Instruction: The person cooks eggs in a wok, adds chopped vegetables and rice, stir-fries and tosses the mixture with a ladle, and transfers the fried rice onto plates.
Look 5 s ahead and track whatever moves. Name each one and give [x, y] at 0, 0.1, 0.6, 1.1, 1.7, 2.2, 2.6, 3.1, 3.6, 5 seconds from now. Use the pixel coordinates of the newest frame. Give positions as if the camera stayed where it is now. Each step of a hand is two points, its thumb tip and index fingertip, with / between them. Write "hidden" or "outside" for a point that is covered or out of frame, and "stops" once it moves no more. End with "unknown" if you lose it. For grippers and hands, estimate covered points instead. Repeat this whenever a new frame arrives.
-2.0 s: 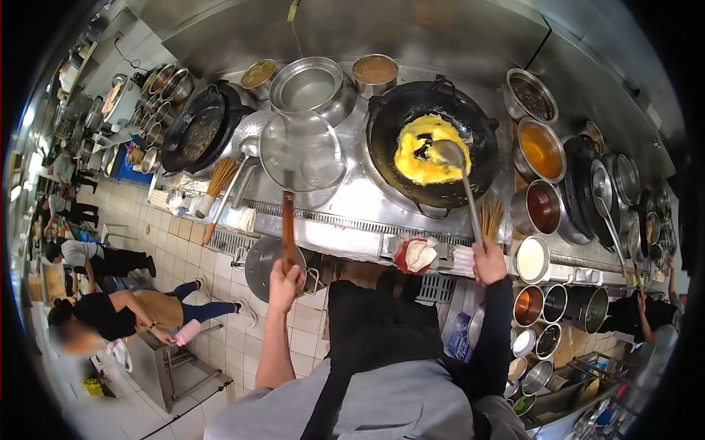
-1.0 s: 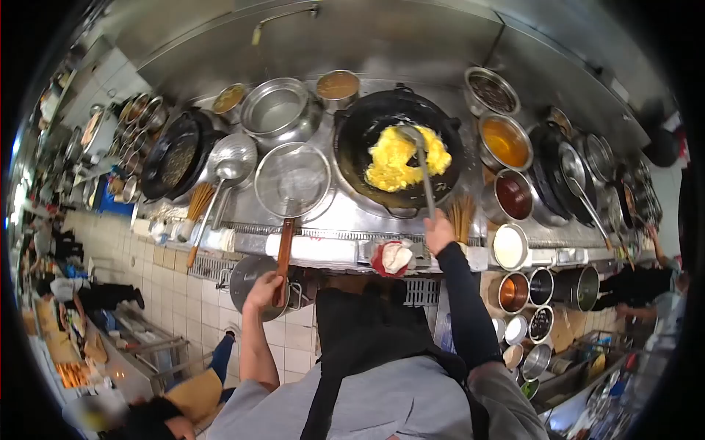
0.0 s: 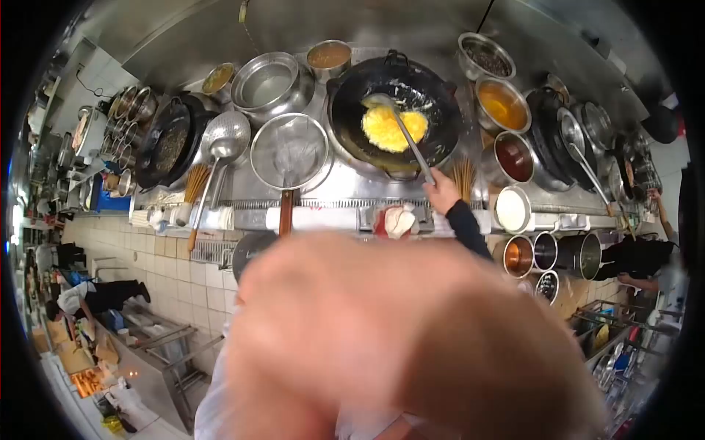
long metal ladle with wooden handle: [405, 134] [412, 154] [433, 161] [397, 129] [430, 165] stops
steel colander bowl: hidden hidden hidden hidden outside outside outside [505, 396] [476, 282] [502, 292]
small metal seasoning spoon: hidden hidden hidden hidden hidden hidden hidden hidden [531, 358] [536, 337]
left hand: [441, 409]/[482, 394] [436, 412]/[485, 395] [406, 411]/[460, 397] [318, 355]/[301, 294] [463, 323]/[469, 312] [448, 427]/[447, 426] outside [491, 386]/[497, 384] [441, 287]/[448, 283] [478, 297]/[483, 293]
right hand: [425, 196]/[428, 184] [446, 196]/[445, 177] [463, 216]/[466, 194] [412, 177]/[410, 177] [473, 263]/[485, 253] [422, 403]/[427, 400] [404, 394]/[407, 392] [496, 370]/[501, 366] [521, 356]/[522, 352] [539, 357]/[536, 352]

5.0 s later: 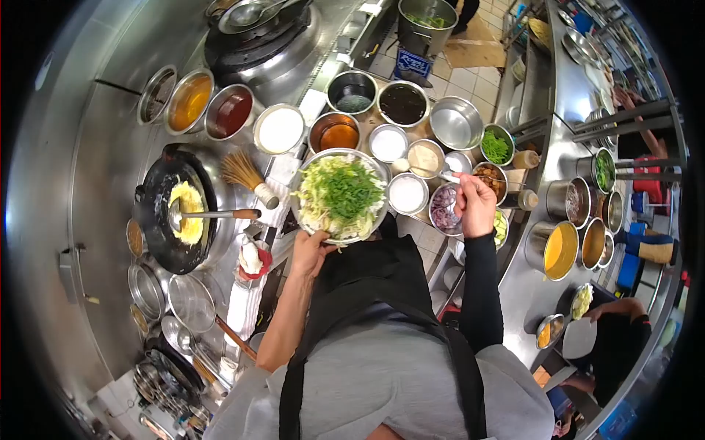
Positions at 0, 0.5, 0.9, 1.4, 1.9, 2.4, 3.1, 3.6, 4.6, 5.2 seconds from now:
long metal ladle with wooden handle: [209, 214] [209, 214] [209, 214] [209, 214] [209, 214] [209, 214] [209, 214] [195, 222] [181, 223] [187, 207]
steel colander bowl: [340, 196] [329, 214] [323, 215] [322, 208] [319, 229] [313, 225] [302, 233] [229, 325] [212, 330] [209, 335]
small metal seasoning spoon: [427, 170] [391, 150] [395, 148] [394, 164] [380, 180] [389, 186] hidden hidden hidden hidden
left hand: [326, 232]/[329, 222] [317, 252]/[319, 240] [311, 254]/[314, 242] [311, 244]/[315, 233] [308, 264]/[311, 252] [305, 260]/[307, 249] [300, 278]/[299, 259] [258, 348]/[247, 338] [235, 348]/[230, 341] [232, 351]/[226, 345]
right hand: [463, 177]/[454, 176] [397, 153]/[396, 151] [410, 148]/[405, 149] [426, 164]/[417, 165] [387, 180]/[386, 178] [416, 182]/[408, 184] [397, 178]/[400, 160] [232, 235]/[225, 222] [211, 234]/[202, 220] [216, 229]/[213, 212]

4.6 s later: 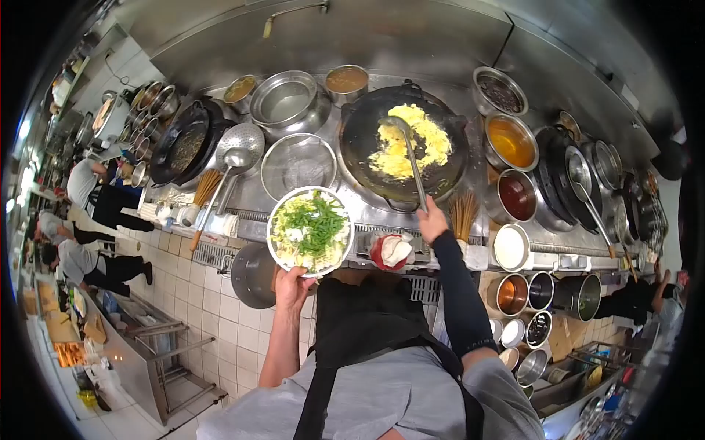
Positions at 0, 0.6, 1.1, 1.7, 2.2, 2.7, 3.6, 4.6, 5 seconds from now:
long metal ladle with wooden handle: [413, 163] [439, 175] [417, 152] [460, 219] [416, 161] [448, 175] [444, 178] [446, 200] [429, 191]
steel colander bowl: [311, 231] [303, 228] [296, 230] [291, 227] [294, 223] [290, 231] [291, 231] [296, 227] [298, 225]
scrambled egg mixture: [411, 143] [405, 147] [397, 149] [411, 156] [403, 141] [410, 149] [405, 158] [399, 156] [398, 151]
left hand: [302, 268]/[303, 255] [296, 265]/[296, 252] [292, 266]/[291, 253] [287, 264]/[286, 252] [290, 259]/[289, 246] [286, 267]/[286, 254] [287, 269]/[288, 256] [291, 265]/[290, 252] [292, 262]/[291, 249]
right hand: [421, 210]/[428, 194] [436, 223]/[445, 210] [416, 192]/[421, 183] [490, 272]/[491, 245] [415, 205]/[424, 194] [433, 222]/[446, 209] [437, 225]/[447, 211] [451, 260]/[461, 241] [443, 243]/[450, 226]

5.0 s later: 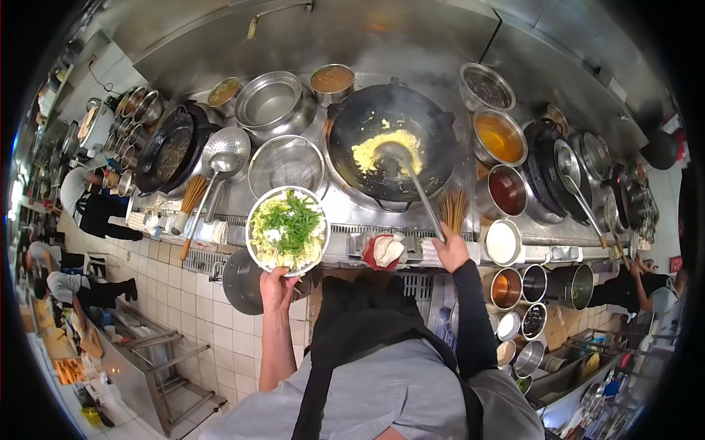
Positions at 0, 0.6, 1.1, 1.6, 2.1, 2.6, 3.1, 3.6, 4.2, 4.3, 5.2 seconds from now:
long metal ladle with wooden handle: [420, 189] [416, 153] [438, 176] [414, 181] [393, 179] [426, 190] [446, 186] [418, 174] [418, 192] stops
steel colander bowl: [289, 230] [277, 240] [279, 236] [283, 234] [282, 233] [337, 136] [379, 86] [360, 81] outside outside hidden
scrambled egg mixture: [387, 151] [382, 145] [396, 154] [386, 154] [389, 154] [395, 151] [393, 164] [401, 161] stops
left hand: [285, 268]/[283, 255] [278, 278]/[275, 265] [279, 272]/[278, 260] [281, 271]/[280, 259] [279, 270]/[279, 257] [311, 155]/[313, 148] [363, 108]/[355, 80] [339, 97]/[344, 103] [411, 436]/[408, 435] outside [398, 273]/[388, 247]
right hand: [436, 241]/[442, 224] [412, 195]/[413, 187] [427, 223]/[439, 208] [425, 226]/[426, 215] [418, 230]/[419, 210] [428, 252]/[431, 238] [442, 249]/[453, 233] [428, 221]/[435, 208] [437, 413]/[454, 404] [440, 422]/[458, 413] [458, 258]/[470, 242]

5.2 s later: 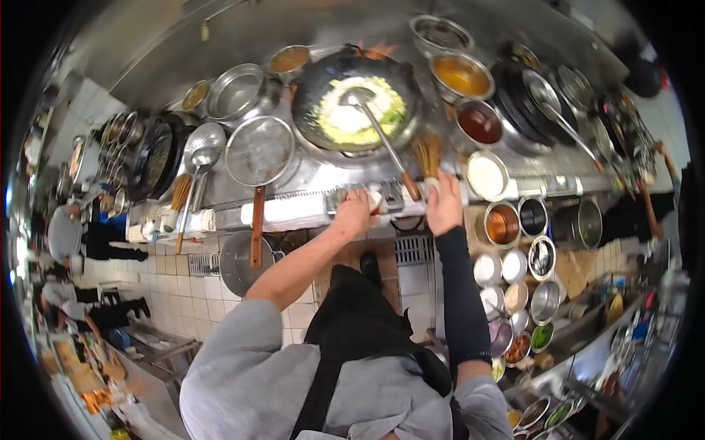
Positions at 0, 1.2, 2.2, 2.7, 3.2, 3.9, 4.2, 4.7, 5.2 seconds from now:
long metal ladle with wooden handle: [382, 137] [376, 120] [381, 150] [385, 131] [388, 170] [375, 111] [367, 139] [368, 112] [381, 138]
black wok: [355, 102] [355, 102] [353, 102] [352, 122] [344, 120] [348, 100] [347, 97] [347, 98] [346, 107]
red cloth: hidden [373, 206] [360, 159] [361, 194] [360, 182] [355, 159] [355, 156] [358, 157] [358, 178]
small white cloth: [370, 200] [283, 206] stops
scrambled egg mixture: [359, 112] [352, 107] [354, 108] [351, 102] [345, 119] [352, 106] stops
left hand: [377, 222]/[363, 197] [371, 210]/[369, 197] [371, 153]/[368, 155] [377, 199]/[370, 202] [367, 167]/[356, 178] [365, 156]/[356, 166] [361, 154]/[351, 153] [363, 155]/[358, 157] [375, 178]/[369, 183]
right hand: [430, 188]/[439, 168] [408, 162]/[408, 140] [405, 182]/[406, 165] [410, 178]/[414, 161] [436, 211]/[433, 187] [390, 170]/[395, 141] [388, 178]/[391, 156] [382, 156]/[386, 139] [409, 178]/[408, 157]

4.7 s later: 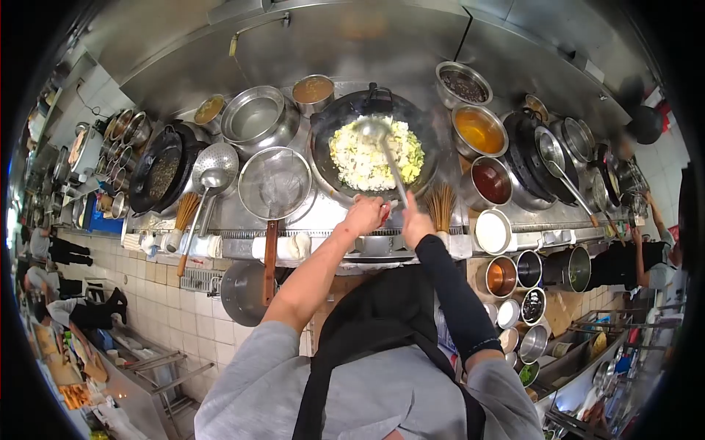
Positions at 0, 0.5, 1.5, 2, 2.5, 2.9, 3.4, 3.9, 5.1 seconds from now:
long metal ladle with wooden handle: [392, 164] [403, 193] [414, 167] [402, 88] [398, 121] [417, 135] [411, 120] [409, 116] [404, 143]
black wok: [373, 146] [374, 159] [379, 139] [376, 133] [370, 136] [370, 136] [372, 141] [373, 164] [369, 145]
red cloth: [380, 209] [379, 231] [378, 202] [379, 203] [374, 206] [374, 206] [382, 209] [384, 246] [391, 225]
scrambled egg mixture: [376, 153] [376, 157] [382, 139] [376, 134] [370, 143] [370, 141] [373, 144] [373, 158] [367, 155]
left hand: [386, 208]/[380, 208] [395, 232]/[388, 236] [391, 207]/[383, 215] [384, 207]/[373, 195] [328, 374]/[324, 368] [338, 253]/[334, 243] [392, 208]/[386, 210] [407, 251]/[397, 253] [400, 224]/[392, 226]
right hand: [405, 213]/[410, 196] [429, 238]/[429, 217] [434, 158]/[442, 149] [386, 33]/[399, 49] [415, 76]/[417, 92] [417, 103]/[422, 123] [425, 78]/[424, 98] [425, 63]/[429, 86] [413, 97]/[420, 119]

